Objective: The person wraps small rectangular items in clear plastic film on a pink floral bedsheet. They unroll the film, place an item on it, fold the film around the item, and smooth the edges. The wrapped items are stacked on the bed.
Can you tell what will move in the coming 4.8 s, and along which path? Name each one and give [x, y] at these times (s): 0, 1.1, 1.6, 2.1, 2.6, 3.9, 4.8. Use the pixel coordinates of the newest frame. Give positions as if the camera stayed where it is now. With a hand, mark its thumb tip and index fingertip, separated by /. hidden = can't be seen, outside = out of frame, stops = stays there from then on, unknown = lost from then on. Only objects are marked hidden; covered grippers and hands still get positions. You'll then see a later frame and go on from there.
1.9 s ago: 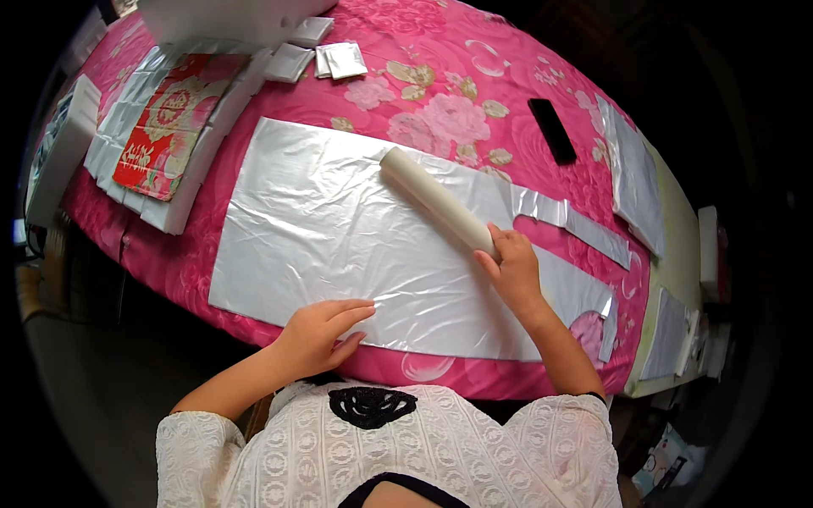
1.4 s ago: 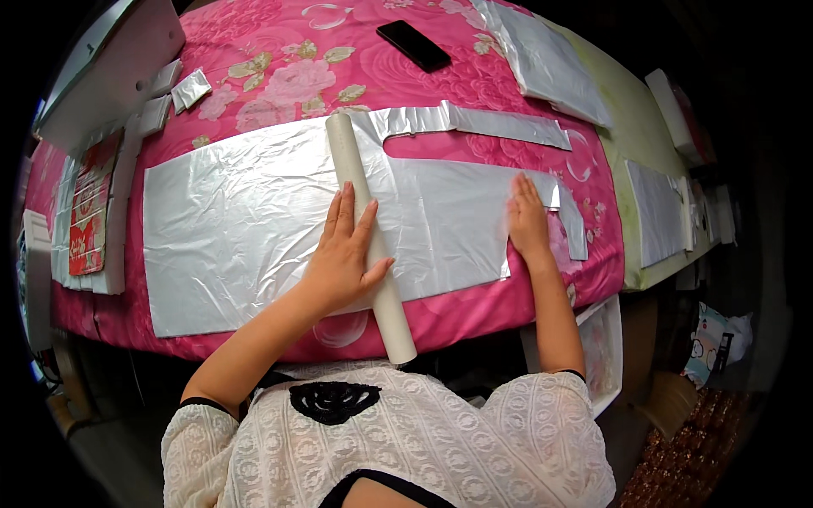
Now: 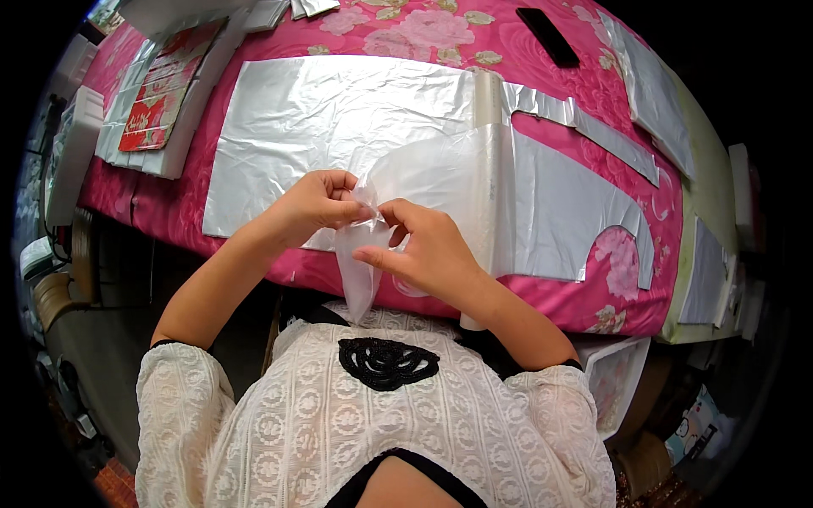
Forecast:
cream-colored rolling tube: [485, 193] [485, 193] [485, 193] [485, 198] [502, 209] [498, 199] [498, 199]
thin translucent plastic apron: [426, 190] [417, 180] [407, 177] [397, 172] [389, 163] [411, 155] [380, 149]
left hand: [369, 210]/[368, 197] [329, 197]/[334, 184] [310, 165]/[319, 153] [289, 157]/[295, 146] [282, 101]/[309, 80] [464, 217]/[474, 168] [471, 219]/[476, 169]
right hand: [370, 246]/[382, 222] outside outside [457, 317]/[480, 313] [472, 323]/[489, 322] [637, 115]/[628, 104] [242, 192]/[239, 116]

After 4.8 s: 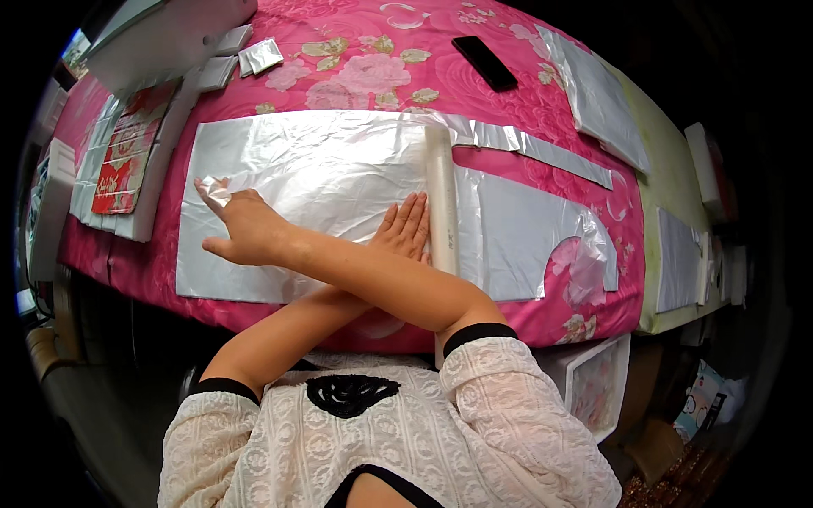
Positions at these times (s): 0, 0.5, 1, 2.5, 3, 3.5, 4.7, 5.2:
cream-colored rolling tube: [443, 239] [443, 239] [443, 239] [353, 246] [240, 253] [206, 246] [268, 254] [266, 297]
thin translucent plastic apron: [337, 197] [293, 222] [289, 221] [342, 225] [236, 215] [203, 211] [272, 216] [275, 262]
left hand: [426, 255]/[425, 207] [248, 298]/[243, 263] [262, 258]/[258, 225] [203, 242]/[197, 212] [187, 316]/[184, 296] [228, 342]/[221, 314] [245, 318]/[277, 317] [242, 358]/[275, 352]
right hand: [210, 251]/[202, 180] [243, 220]/[250, 151] [286, 199]/[278, 182] [310, 322]/[279, 271] [249, 263]/[224, 234] [192, 222]/[216, 160] [254, 223]/[269, 206] [327, 158]/[328, 159]

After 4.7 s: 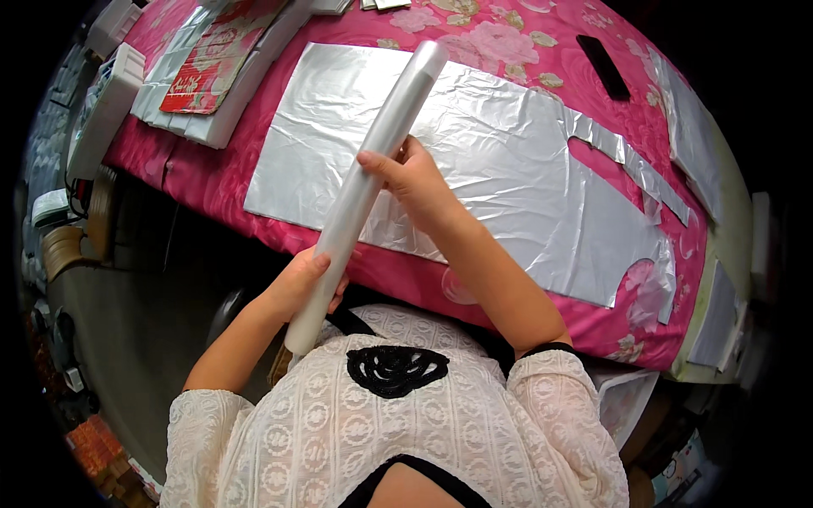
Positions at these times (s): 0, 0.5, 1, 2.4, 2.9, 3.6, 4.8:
cream-colored rolling tube: [362, 190] [345, 235] [350, 243] [441, 176] [462, 99] stops
thin translucent plastic apron: [381, 150] [364, 200] [376, 202] [460, 151] [452, 197] [448, 232] [460, 177]
left hand: [325, 252]/[353, 259] [305, 297]/[336, 296] [312, 304]/[337, 290] [433, 309]/[453, 241] [441, 321]/[458, 258] [408, 300]/[419, 283] [449, 236]/[452, 179]
right hand: [362, 152]/[374, 141] [448, 108]/[443, 110] [435, 119]/[438, 125] [497, 120]/[500, 108] [495, 116]/[484, 92] [466, 243]/[446, 212] [473, 186]/[491, 144]

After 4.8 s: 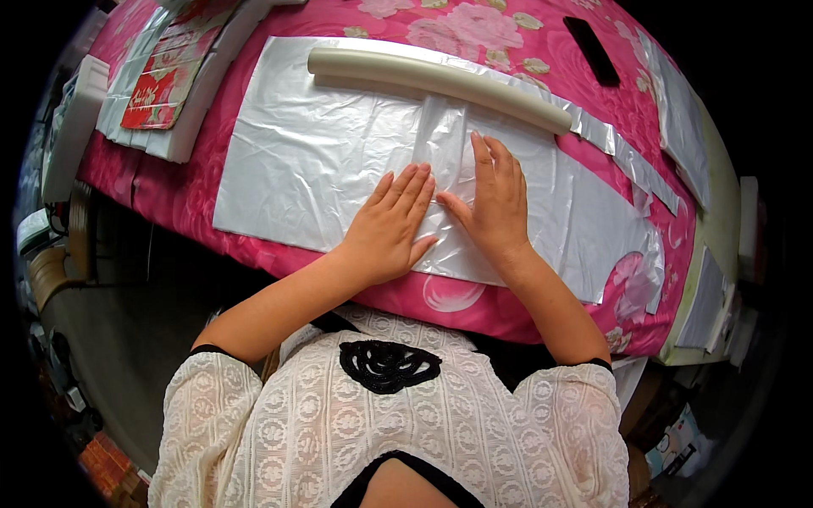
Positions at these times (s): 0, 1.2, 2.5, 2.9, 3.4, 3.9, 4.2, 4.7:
cream-colored rolling tube: [442, 79] [442, 79] [442, 79] [442, 79] [442, 79] [434, 98] [468, 185] [504, 216]
thin translucent plastic apron: [438, 184] [437, 177] [327, 295] [295, 289] outside stops
thin translucent plastic apron: [540, 197] [540, 197] [540, 197] [540, 197] [540, 197] [540, 197] [540, 197] [513, 205]
left hand: [429, 237]/[430, 178] [416, 188]/[405, 142] [341, 288]/[350, 293] [314, 295]/[309, 295] [311, 268]/[314, 247] [326, 262]/[335, 243] [451, 246]/[463, 177] [498, 262]/[521, 202]
right hand: [454, 183]/[472, 139] [455, 183]/[457, 195] [360, 204]/[373, 155] [317, 281]/[313, 268] outside [494, 132]/[496, 101] [486, 237]/[495, 203] [641, 246]/[649, 236]

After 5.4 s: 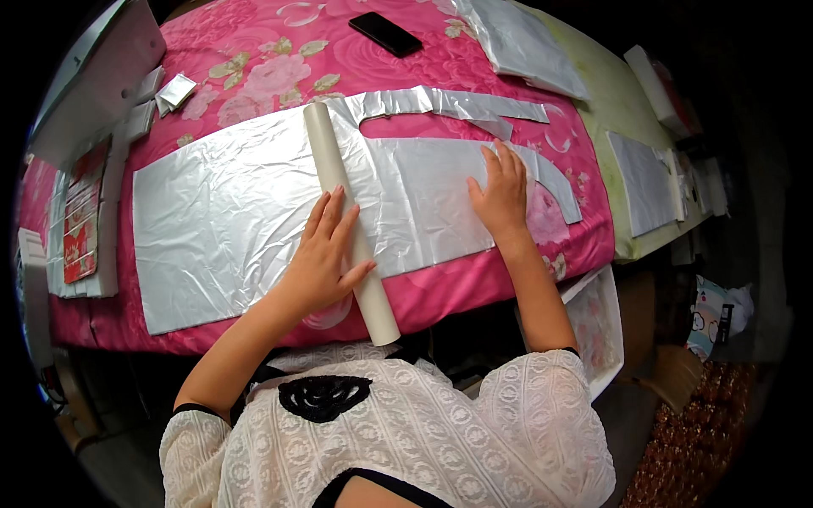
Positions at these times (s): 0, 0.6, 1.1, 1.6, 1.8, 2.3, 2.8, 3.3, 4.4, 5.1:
cream-colored rolling tube: [347, 222] [348, 220] [348, 220] [348, 220] [348, 220] [353, 222] [364, 219] stops
thin translucent plastic apron: [400, 203] [408, 200] [333, 249] [383, 209] [373, 211] [297, 225] [273, 223] [291, 210] [313, 186] [278, 211]
left hand: [365, 262]/[358, 205] [373, 253]/[373, 226] [333, 262]/[325, 257] [319, 240]/[318, 243] [319, 243]/[320, 244] [172, 250]/[172, 253] [328, 231]/[329, 192] [351, 237]/[342, 192] [314, 206]/[311, 171] [203, 235]/[198, 219]
right hand: [475, 180]/[490, 150] [439, 233]/[439, 195] [342, 286]/[345, 249] [558, 179]/[559, 175] [569, 211]/[574, 204] [379, 324]/[403, 318] [382, 325]/[406, 322] [354, 168]/[361, 186] [403, 83]/[395, 49] [563, 80]/[543, 92]

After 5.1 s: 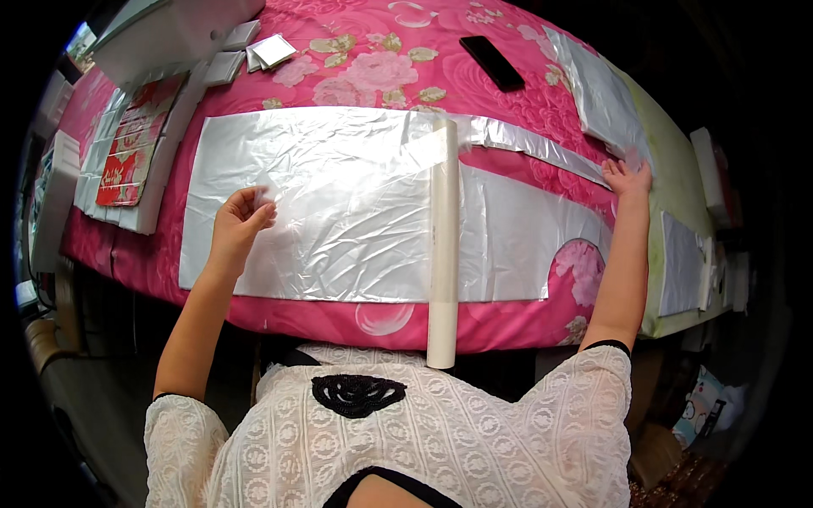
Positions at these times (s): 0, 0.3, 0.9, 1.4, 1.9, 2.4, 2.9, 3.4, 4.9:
cream-colored rolling tube: [445, 241] [445, 241] [294, 239] [222, 229] [220, 243] [283, 235] [296, 297] [290, 302] [337, 231]
thin translucent plastic apron: [349, 203] [340, 208] [292, 218] [231, 185] [216, 210] [293, 188] [314, 261] [305, 270] [356, 199]
left hand: [270, 205]/[267, 188] [234, 223]/[217, 189] [193, 260]/[179, 233] [233, 325]/[199, 292] [209, 340]/[248, 316] [264, 284]/[286, 281] [282, 358]/[290, 346] [260, 371]/[293, 358] [359, 351]/[367, 291]
right hand: [640, 156]/[618, 161] [498, 226]/[505, 188] [274, 299]/[247, 270] [195, 228]/[188, 202] [200, 184]/[216, 162] [255, 217]/[275, 191] [384, 133]/[386, 129] [346, 178]/[355, 186] [367, 219]/[362, 193]

